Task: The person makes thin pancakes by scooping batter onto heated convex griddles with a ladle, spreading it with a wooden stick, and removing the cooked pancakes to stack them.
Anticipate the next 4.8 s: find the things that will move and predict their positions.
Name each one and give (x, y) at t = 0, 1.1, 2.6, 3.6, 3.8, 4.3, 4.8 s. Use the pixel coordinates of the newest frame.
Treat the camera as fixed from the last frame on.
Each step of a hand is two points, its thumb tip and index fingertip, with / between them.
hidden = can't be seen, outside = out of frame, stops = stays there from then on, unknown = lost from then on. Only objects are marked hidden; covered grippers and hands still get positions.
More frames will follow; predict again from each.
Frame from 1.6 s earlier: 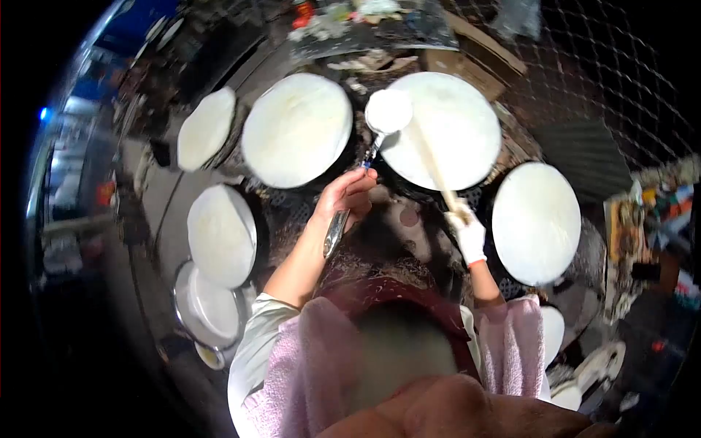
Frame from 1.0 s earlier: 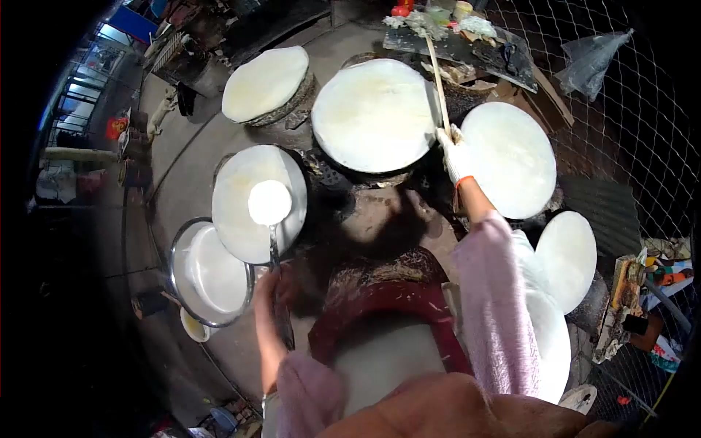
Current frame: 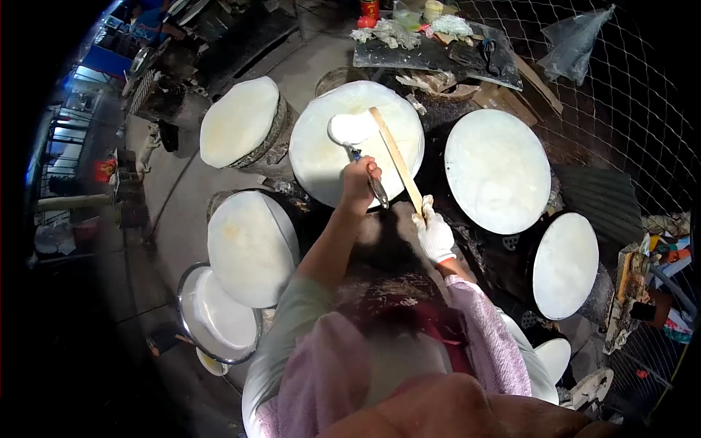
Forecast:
metal ladle: (356, 155) (344, 156) (200, 343) (218, 372) (218, 375) (217, 367) (210, 358)
flat wooden stick: (400, 164) (374, 165) (300, 220) (188, 246) (173, 275) (151, 166) (192, 161)
thin round pancake: (250, 249) (250, 249) (250, 249) (230, 274) (215, 286) (224, 205) (218, 122)
left hand: (369, 157)/(370, 161) (340, 155)/(346, 158) (206, 356)/(210, 355) (224, 383)/(225, 377) (223, 384)/(224, 378) (224, 377)/(225, 371) (217, 370)/(217, 364)
right hand: (416, 216)/(428, 198) (401, 216)/(404, 203) (324, 271)/(334, 248) (224, 275)/(214, 257) (205, 298)/(191, 281) (175, 180)/(171, 169) (205, 145)/(199, 145)

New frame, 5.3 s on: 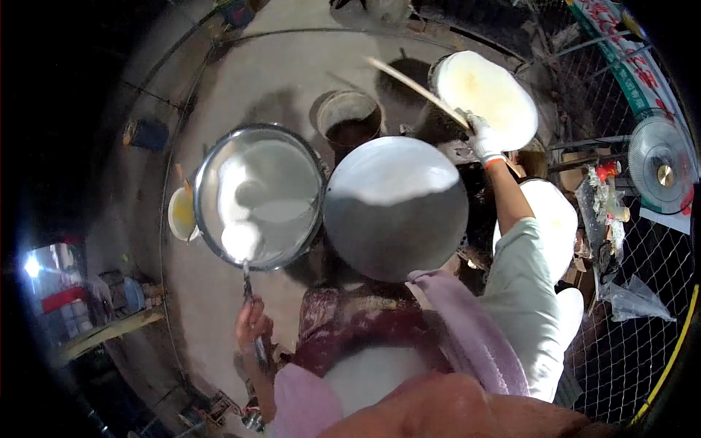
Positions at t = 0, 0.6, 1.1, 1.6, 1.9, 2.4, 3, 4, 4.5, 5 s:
metal ladle: (246, 283) (289, 200) (284, 262) (184, 290) (179, 233) (343, 226) (413, 207) (305, 197) (294, 216) (282, 242)
flat wooden stick: (425, 94) (363, 256) (311, 294) (306, 334) (356, 279) (424, 285) (454, 239) (445, 216) (431, 195) (404, 202)
left hand: (244, 300)/(256, 297) (279, 214)/(278, 214) (283, 266)/(287, 278) (184, 300)/(191, 315) (180, 234)/(189, 242) (333, 219)/(338, 234) (413, 227)/(406, 215) (319, 237)/(323, 235) (299, 246)/(295, 247) (288, 266)/(285, 271)
right hand: (471, 132)/(470, 116) (365, 308)/(380, 297) (346, 354)/(348, 349) (322, 366)/(330, 351) (344, 335)/(357, 322) (401, 334)/(417, 325) (435, 288)/(450, 280) (443, 264)/(448, 255) (450, 249)/(450, 242) (445, 246)/(441, 238)

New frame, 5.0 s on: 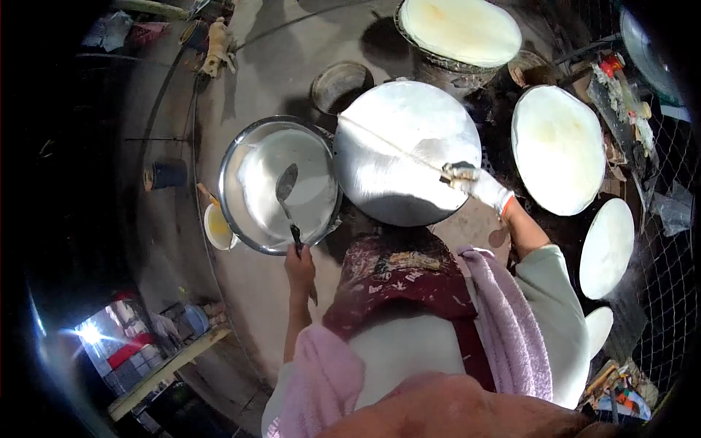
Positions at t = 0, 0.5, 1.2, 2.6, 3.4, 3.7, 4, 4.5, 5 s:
metal ladle: (292, 224) (307, 182) (359, 232) (276, 259) (303, 261) (307, 254) (319, 239) (407, 144) (390, 191)
flat wooden stick: (400, 150) (402, 169) (444, 199) (429, 182) (448, 174) (442, 126) (478, 178) (463, 199) (444, 210)
left hand: (304, 244)/(304, 250) (312, 201)/(308, 204) (341, 259)/(338, 256) (292, 280)/(296, 282) (316, 279)/(319, 281) (321, 279)/(322, 279) (331, 262)/(331, 264) (411, 159)/(407, 166) (400, 200)/(399, 206)
right hand: (456, 183)/(450, 175) (467, 183)/(461, 174) (445, 251)/(442, 245) (446, 234)/(454, 237) (473, 219)/(484, 202) (459, 156)/(472, 139) (472, 229)/(477, 216) (478, 247)/(481, 235) (440, 253)/(442, 244)

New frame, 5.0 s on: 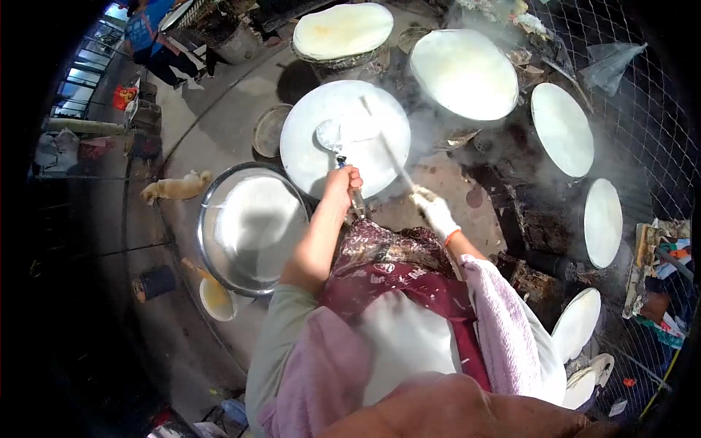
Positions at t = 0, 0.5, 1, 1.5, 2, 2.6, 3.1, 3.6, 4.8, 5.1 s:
metal ladle: (341, 162) (285, 165) (268, 199) (291, 249) (258, 251) (235, 249) (206, 231) (220, 212) (415, 65) (353, 70)
flat wooden stick: (394, 159) (359, 167) (385, 189) (482, 82) (456, 34) outside (230, 94) (249, 99) (498, 108) (494, 96)
thin round pancake: (464, 74) (464, 74) (464, 74) (398, 91) (396, 91) (353, 6) (275, 35) (283, 49) (294, 45) (294, 45)
left hand: (353, 167)/(354, 170) (286, 186)/(298, 187) (270, 220)/(281, 222) (282, 271)/(296, 266) (256, 272)/(270, 265) (236, 271)/(246, 264) (212, 255)/(222, 248) (224, 235)/(234, 229) (420, 94)/(408, 87) (366, 103)/(358, 103)
right hand: (412, 196)/(411, 190) (400, 200)/(402, 190) (431, 218)/(433, 200) (462, 110)/(476, 100) (444, 102)/(463, 80) outside (253, 69)/(243, 67) (273, 91)/(266, 78) (503, 154)/(510, 143) (496, 141)/(501, 136)

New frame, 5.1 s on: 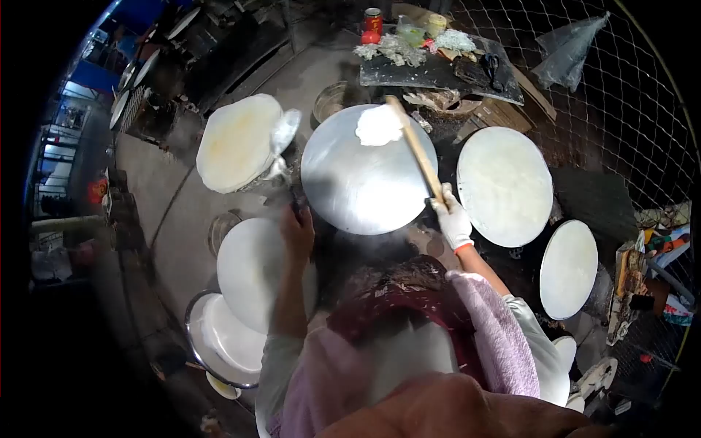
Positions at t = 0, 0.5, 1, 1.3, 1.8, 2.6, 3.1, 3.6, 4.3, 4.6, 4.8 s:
metal ladle: (287, 181) (269, 202) (288, 224) (295, 237) (299, 258) (313, 225) (324, 248) (275, 284) (298, 279) (314, 277) (322, 272)
flat wooden stick: (419, 157) (384, 157) (365, 164) (369, 155) (372, 172) (377, 174) (359, 198) (382, 211) (402, 205) (395, 207) (429, 166)
left hand: (305, 208)/(299, 208) (299, 223)/(300, 223) (301, 246)/(303, 248) (311, 259)/(310, 261) (319, 276)/(320, 279) (320, 250)/(315, 251) (327, 277)/(322, 273) (289, 311)/(287, 307) (321, 304)/(321, 304) (337, 301)/(337, 302) (348, 296)/(348, 298)
right hand: (428, 202)/(434, 192) (406, 198)/(406, 194) (407, 190)/(403, 188) (415, 176)/(411, 172) (426, 172)/(414, 166) (426, 172)/(416, 167) (378, 239)/(372, 239) (378, 235)/(380, 237) (421, 226)/(429, 227) (432, 223)/(439, 225) (442, 186)/(448, 192)

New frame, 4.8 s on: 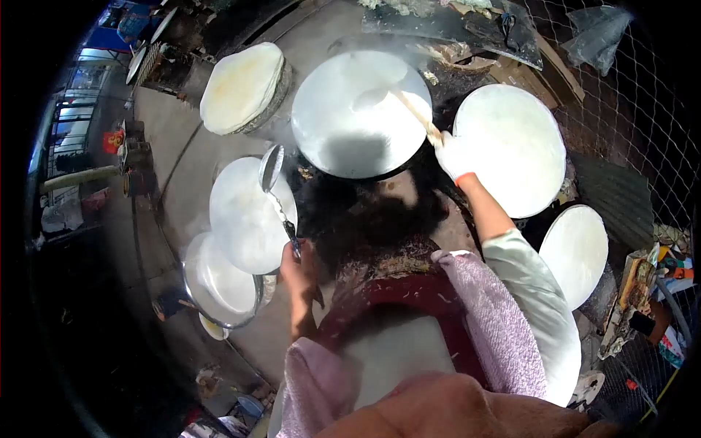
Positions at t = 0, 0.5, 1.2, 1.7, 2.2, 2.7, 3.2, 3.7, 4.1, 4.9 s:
metal ladle: (283, 217) (286, 214) (303, 188) (314, 168) (335, 114) (331, 163) (298, 150) (453, 235) (544, 326) (550, 354)
flat wooden stick: (418, 118) (388, 65) (429, 127) (413, 129) (414, 155) (377, 174) (367, 200) (547, 324) (557, 341) outside
thin round pancake: hidden hidden hidden hidden (533, 365) (533, 365) (533, 365) (533, 365) (533, 365) (563, 431)
left hand: (305, 244)/(307, 245) (308, 243)/(308, 244) (324, 226)/(325, 227) (332, 199)/(333, 203) (344, 133)/(340, 139) (345, 167)/(343, 168) (281, 172)/(294, 177) (433, 235)/(440, 248) (532, 325)/(533, 336) (540, 354)/(539, 360)
right hand: (430, 140)/(440, 148) (422, 93)/(434, 82) (442, 163)/(441, 156) (438, 165)/(436, 157) (433, 200)/(436, 188) (387, 207)/(390, 197) (382, 236)/(395, 216) (505, 348)/(511, 350) (530, 359)/(541, 364) outside

